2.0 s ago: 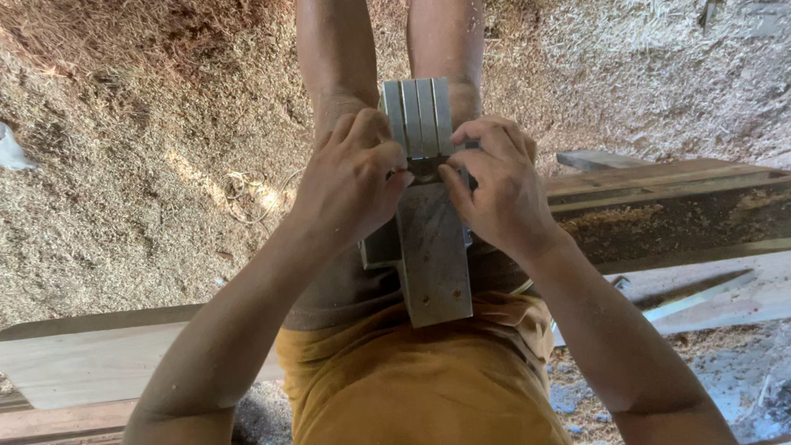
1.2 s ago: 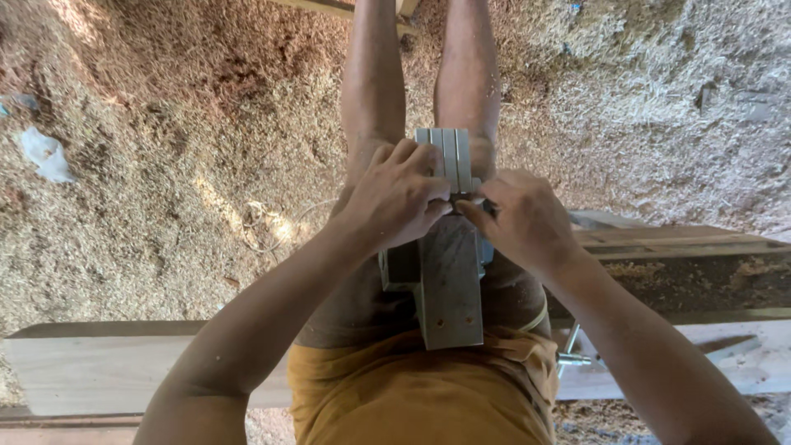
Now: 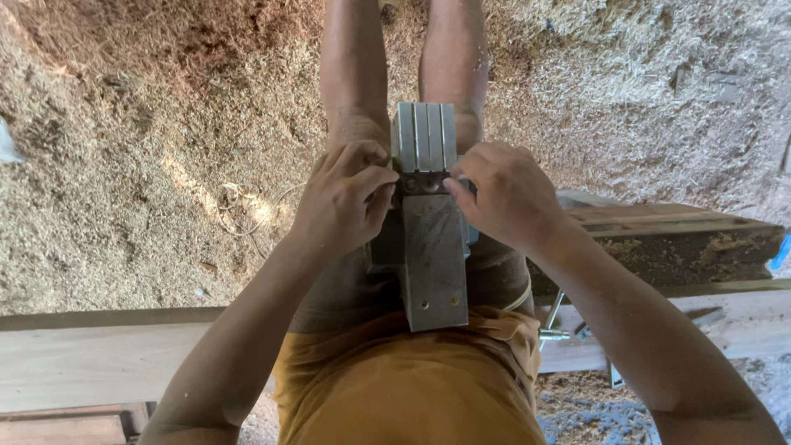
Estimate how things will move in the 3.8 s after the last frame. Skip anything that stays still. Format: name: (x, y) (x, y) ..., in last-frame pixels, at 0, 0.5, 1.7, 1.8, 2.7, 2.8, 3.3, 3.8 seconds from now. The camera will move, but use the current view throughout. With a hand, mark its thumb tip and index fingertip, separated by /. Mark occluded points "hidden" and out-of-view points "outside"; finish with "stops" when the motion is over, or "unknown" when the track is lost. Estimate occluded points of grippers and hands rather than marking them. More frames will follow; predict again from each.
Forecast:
left hand: (394, 187)/(392, 179) (388, 176)/(394, 174) (397, 185)/(415, 178) (402, 186)/(403, 179) (402, 184)/(400, 173) (397, 182)/(396, 175) stops
right hand: (449, 185)/(459, 181) (451, 183)/(450, 178) (464, 178)/(456, 167) (467, 178)/(461, 166) (462, 182)/(464, 173) (463, 184)/(463, 173) (469, 180)/(471, 173) (466, 187)/(466, 177)

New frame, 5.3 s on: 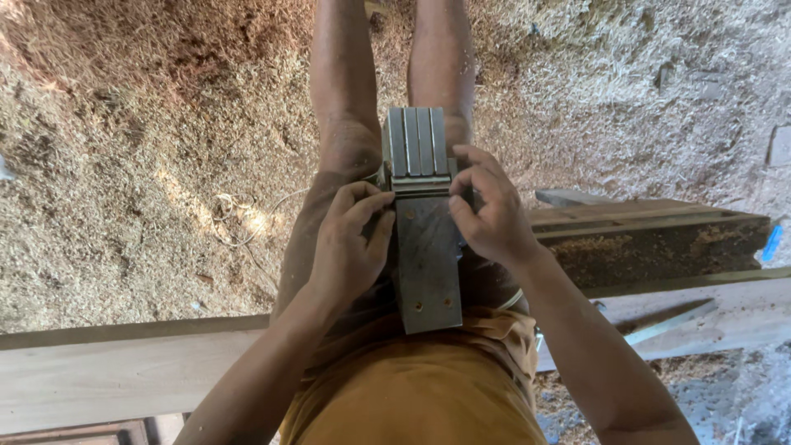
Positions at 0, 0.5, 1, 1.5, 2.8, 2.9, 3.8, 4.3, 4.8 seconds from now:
electric hand planer: (423, 219) (426, 211) (426, 210) (423, 215) (414, 209) stops
metal blade clamp plate with holes: hidden (584, 313) (579, 309) (498, 187) (410, 178) (411, 177) (408, 175) (406, 178) (405, 183)
left hand: (389, 213)/(389, 195) (396, 204)/(397, 190) (403, 211)/(398, 184) (393, 220)/(392, 188) (389, 178)/(380, 174) (388, 178)/(382, 174) (379, 171)/(370, 173) stops
right hand: (455, 193)/(458, 189) (615, 285)/(615, 284) (572, 315)/(573, 321) (501, 206)/(500, 195) (418, 178)/(416, 168) (430, 170)/(431, 161) (439, 172)/(445, 178) (438, 169)/(456, 152) (433, 167)/(456, 138)

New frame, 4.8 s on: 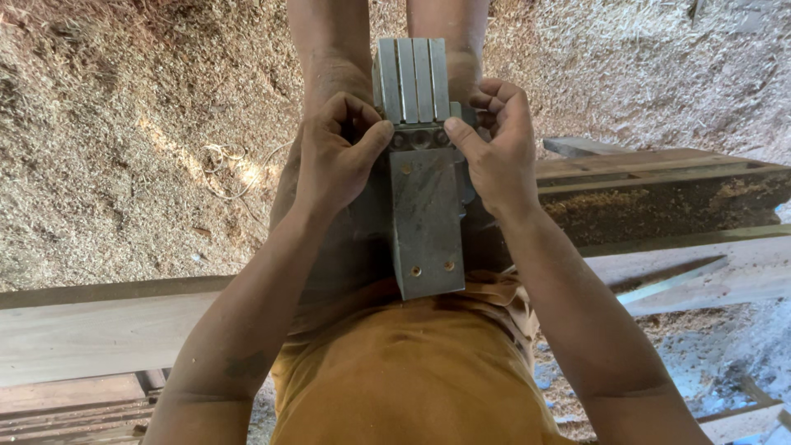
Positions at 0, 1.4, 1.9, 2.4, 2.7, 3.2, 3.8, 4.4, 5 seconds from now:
electric hand planer: (421, 169) (423, 168) (425, 163) (425, 166) (423, 169) (427, 164) (431, 167) (439, 153) (432, 167)
metal blade clamp plate with holes: (419, 138) (423, 132) (427, 128) (424, 129) hidden hidden hidden (443, 123) (433, 135)
small bolt: hidden hidden hidden hidden hidden hidden hidden (646, 279) (597, 191)
left hand: (387, 122)/(374, 123) (395, 126)/(384, 134) (396, 123)/(384, 123) (395, 119)/(385, 120) (397, 126)/(391, 133) (399, 129)/(388, 131) (404, 136)/(394, 144) (417, 117)/(400, 56) (403, 126)/(384, 53)
right hand: (450, 120)/(478, 85) (439, 130)/(462, 129) (449, 131)/(462, 123) (454, 124)/(458, 114) (450, 135)/(460, 120) (451, 133)/(465, 130) (467, 125)/(471, 121) (637, 280)/(648, 275) (604, 205)/(606, 194)

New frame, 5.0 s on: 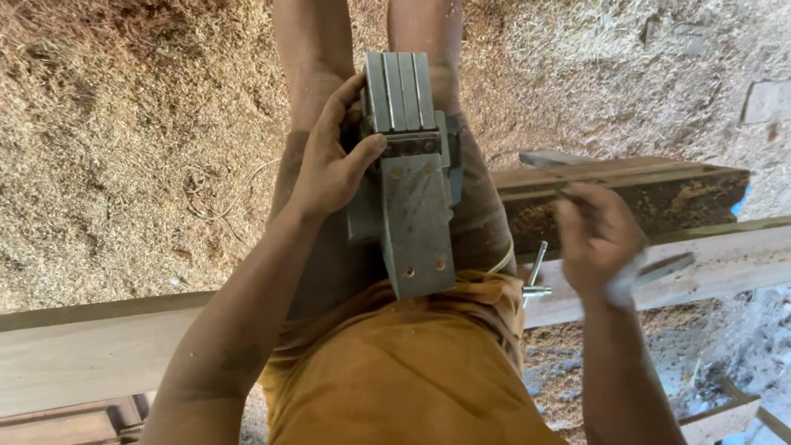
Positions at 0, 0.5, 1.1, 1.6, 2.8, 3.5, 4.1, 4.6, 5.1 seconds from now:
electric hand planer: (412, 176) (398, 174) (392, 183) (393, 183) (394, 181) (400, 187) stops
metal blade clamp plate with holes: (410, 146) (387, 142) hidden hidden hidden hidden hidden hidden hidden
left hand: (383, 138)/(363, 72) (367, 133)/(348, 76) (361, 137)/(340, 83) (365, 135)/(347, 80) (366, 135)/(349, 80) (371, 133)/(357, 81) stops
right hand: (570, 206)/(571, 195) (396, 147)/(397, 137) (382, 152)/(407, 151) (387, 152)/(405, 149) (386, 149)/(403, 144) (394, 157)/(408, 142) (403, 150)/(411, 139) (404, 142)/(413, 134) (403, 144)/(407, 127)

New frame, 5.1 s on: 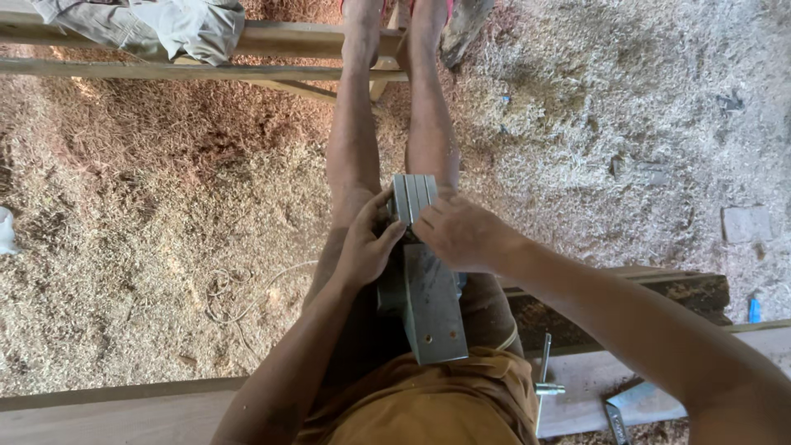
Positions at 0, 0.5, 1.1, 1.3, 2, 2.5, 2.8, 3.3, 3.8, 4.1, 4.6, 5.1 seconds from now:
left hand: (403, 223)/(393, 188) (399, 224)/(388, 189) (401, 232)/(388, 188) stops
right hand: (429, 235)/(432, 223) (417, 231)/(436, 234) (415, 228)/(436, 232) (418, 238)/(430, 227) (426, 234)/(427, 228) (427, 221)/(440, 229) (432, 247)/(435, 231) (430, 237)/(432, 229) (416, 240)/(427, 230) (423, 244)/(428, 229) (421, 233)/(440, 243) (427, 244)/(424, 232)

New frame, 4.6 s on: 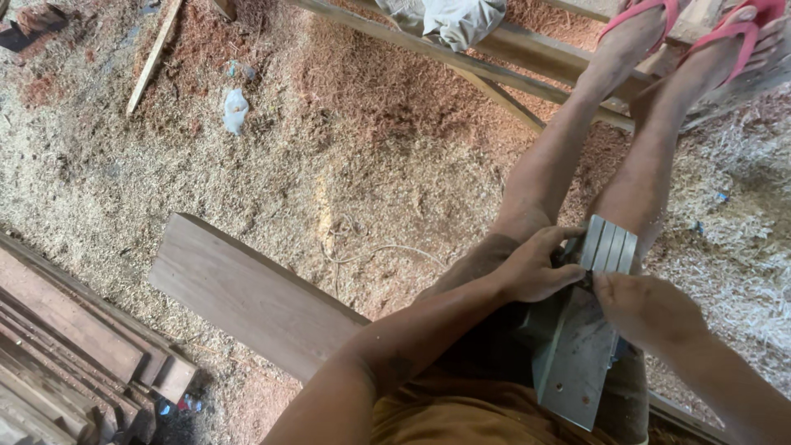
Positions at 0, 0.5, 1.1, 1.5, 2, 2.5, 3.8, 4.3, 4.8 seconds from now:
right hand: (604, 284)/(617, 304) (607, 298)/(608, 285) (610, 291)/(613, 283) (602, 293)/(617, 283) (605, 300)/(618, 291) (603, 302)/(607, 288) (608, 280)/(624, 284) (601, 286)/(616, 283) (604, 286)/(618, 288)

